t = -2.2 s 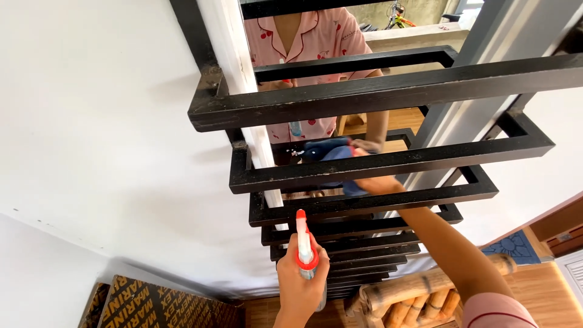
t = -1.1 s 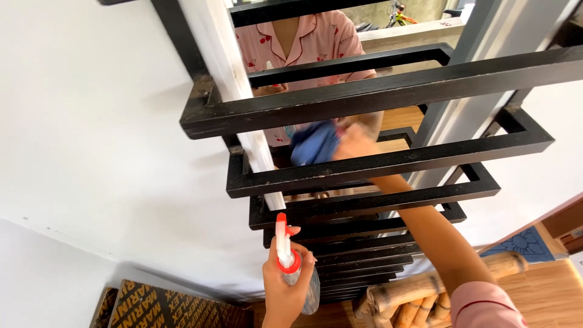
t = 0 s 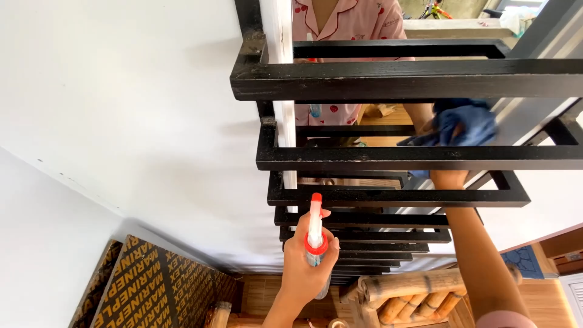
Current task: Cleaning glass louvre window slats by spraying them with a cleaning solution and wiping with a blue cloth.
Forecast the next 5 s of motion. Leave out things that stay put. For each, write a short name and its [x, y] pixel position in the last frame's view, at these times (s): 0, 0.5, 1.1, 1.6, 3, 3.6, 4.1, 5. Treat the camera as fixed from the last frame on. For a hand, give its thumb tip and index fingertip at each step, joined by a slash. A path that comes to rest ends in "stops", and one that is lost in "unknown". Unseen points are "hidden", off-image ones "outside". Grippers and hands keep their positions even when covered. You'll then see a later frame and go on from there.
clear spray bottle with red and white nozzle: [316, 244] [315, 262] [310, 259] [300, 262] [283, 275] [278, 276] [272, 278] [288, 271]
blue cloth: [463, 129] [317, 168] [474, 149] [381, 213] [329, 223] [293, 219] [287, 223] [306, 234]
left hand: [336, 243]/[329, 213] [335, 260]/[328, 229] [329, 259]/[324, 231] [322, 263]/[316, 235] [304, 268]/[293, 242] [300, 268]/[288, 242] [293, 269]/[280, 244] [310, 264]/[298, 238]
right hand: [444, 136]/[447, 133] [325, 158]/[318, 144] [450, 161]/[454, 151] [376, 213]/[383, 206] [300, 207]/[295, 188] [296, 229]/[290, 203] [291, 199]/[294, 187] [306, 220]/[297, 201]

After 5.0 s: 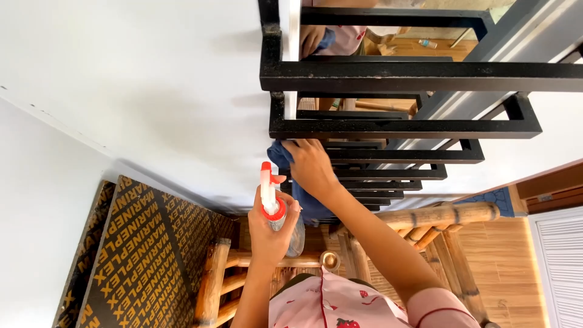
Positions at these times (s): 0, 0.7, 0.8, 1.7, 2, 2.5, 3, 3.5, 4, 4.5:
clear spray bottle with red and white nozzle: [276, 211] [312, 206] [323, 206] [351, 209] [355, 212] [346, 213] [334, 211] [295, 224] [298, 222] [299, 230]
blue cloth: [293, 178] [445, 183] [404, 174] [475, 181] [450, 184] [451, 180] [375, 168] [425, 175] [327, 187] [376, 172]
left hand: [297, 204]/[284, 179] [334, 200]/[325, 174] [344, 201]/[336, 175] [373, 209]/[367, 181] [376, 210]/[371, 183] [369, 209]/[362, 182] [356, 209]/[349, 180] [317, 215]/[305, 188] [320, 215]/[309, 187] [323, 224]/[312, 195]
right hand: [293, 165]/[283, 145] [434, 181]/[435, 155] [422, 180]/[423, 153] [477, 157]/[478, 149] [467, 150]/[471, 141] [474, 155]/[475, 143] [394, 160]/[398, 162] [438, 154]/[441, 151] [345, 169]/[340, 155] [370, 153]/[370, 143]

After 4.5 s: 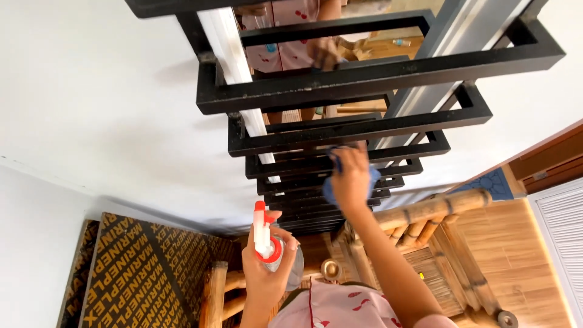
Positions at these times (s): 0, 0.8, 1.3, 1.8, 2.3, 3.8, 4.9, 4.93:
clear spray bottle with red and white nozzle: [271, 251] [271, 247] [271, 249] [287, 244] [278, 239] [268, 246] [256, 253] [255, 253]
blue cloth: [346, 180] [403, 185] [306, 198] [365, 188] [271, 208] [272, 202] [279, 207] [281, 208]
left hand: [294, 241]/[279, 214] [294, 236]/[279, 212] [291, 238]/[276, 216] [302, 238]/[293, 219] [293, 236]/[285, 217] [282, 239]/[270, 220] [269, 243]/[257, 225] [269, 244]/[256, 226]
right hand: [338, 163]/[336, 154] [376, 154]/[373, 151] [321, 192]/[307, 176] [379, 166]/[384, 162] [285, 195]/[282, 187] [272, 187]/[269, 172] [279, 190]/[265, 179] [278, 189]/[265, 178]

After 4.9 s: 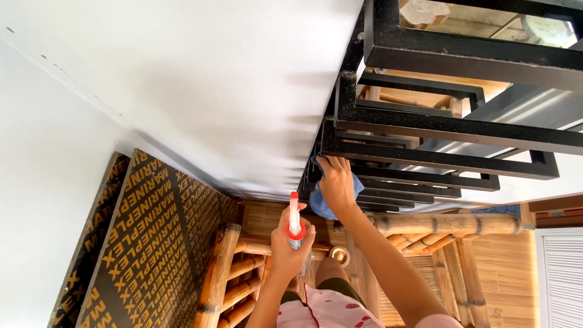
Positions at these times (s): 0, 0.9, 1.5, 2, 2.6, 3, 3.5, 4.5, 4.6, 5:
clear spray bottle with red and white nozzle: [296, 233] [287, 230] [287, 230] [291, 228] [293, 230] [323, 228] [364, 230] [409, 241] stops
blue cloth: [324, 191] [324, 193] [329, 187] [324, 193] [329, 190] [391, 220] [459, 235] [426, 221] [468, 224] [377, 207]
left hand: [313, 228]/[305, 205] [303, 223]/[294, 202] [304, 223]/[295, 201] [310, 223]/[300, 200] [311, 223]/[303, 201] [341, 226]/[336, 203] [383, 232]/[381, 207] [427, 244]/[428, 218] stops
right hand: [327, 170]/[318, 154] [330, 173]/[320, 158] [329, 162]/[321, 149] [324, 175]/[315, 160] [350, 192]/[343, 172] [373, 202]/[372, 181] [434, 213]/[436, 193] [454, 213]/[451, 192] [471, 214]/[471, 194] [402, 207]/[404, 189]

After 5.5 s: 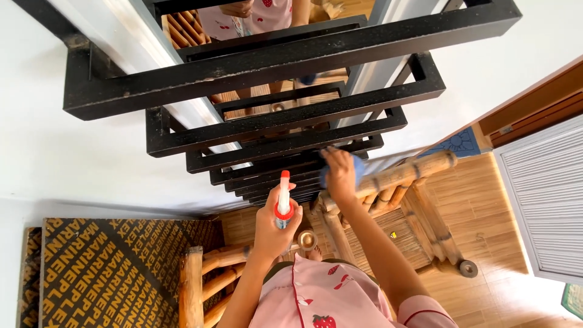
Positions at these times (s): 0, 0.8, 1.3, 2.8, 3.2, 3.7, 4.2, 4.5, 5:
clear spray bottle with red and white nozzle: [284, 212] [283, 210] [285, 212] [287, 210] [291, 210] [270, 216] [240, 231] [226, 238] [225, 236]
blue cloth: [346, 170] [374, 160] [367, 170] [375, 163] [342, 172] [332, 176] [361, 176] [250, 190] [299, 188]
left hand: [300, 208]/[293, 185] [300, 208]/[293, 184] [303, 208]/[295, 184] [303, 206]/[295, 182] [306, 206]/[298, 182] [287, 211]/[277, 190] [257, 224]/[246, 203] [243, 230]/[231, 210] [242, 232]/[232, 211]
right hand: [340, 165]/[329, 148] [384, 149]/[377, 135] [380, 150]/[373, 136] [380, 139]/[374, 132] [357, 166]/[347, 149] [318, 179]/[307, 161] [333, 170]/[322, 154] [266, 176]/[255, 164] [322, 176]/[312, 178]

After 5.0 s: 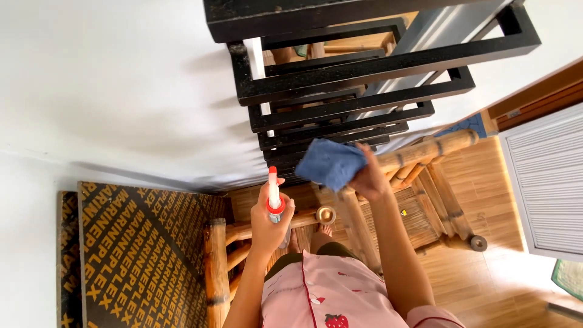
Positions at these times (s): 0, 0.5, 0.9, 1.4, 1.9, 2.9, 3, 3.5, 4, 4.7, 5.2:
clear spray bottle with red and white nozzle: [276, 207] [285, 214] [303, 198] [322, 200] [299, 208] [348, 227] [303, 174] [320, 184] [311, 177] [295, 194] [280, 217]
blue cloth: [331, 164] [361, 149] [365, 154] [400, 165] [393, 158] [380, 180] [380, 170] [377, 181] [374, 181] [368, 156] [262, 167]
left hand: [292, 203]/[282, 182] [300, 210]/[291, 188] [313, 196]/[305, 180] [333, 198]/[328, 188] [308, 205]/[301, 190] [351, 201]/[342, 184] [335, 189]/[326, 167] [334, 180]/[327, 168] [321, 172]/[315, 157] [305, 191]/[303, 182] [292, 213]/[288, 196]
right hand: [357, 152]/[344, 155] [368, 143]/[384, 138] [362, 149]/[393, 143] [416, 167]/[406, 158] [405, 156]/[400, 147] [390, 171]/[387, 162] [391, 174]/[388, 165] [387, 176]/[383, 169] [384, 178]/[379, 170] [367, 157]/[376, 145] [269, 174]/[271, 157]

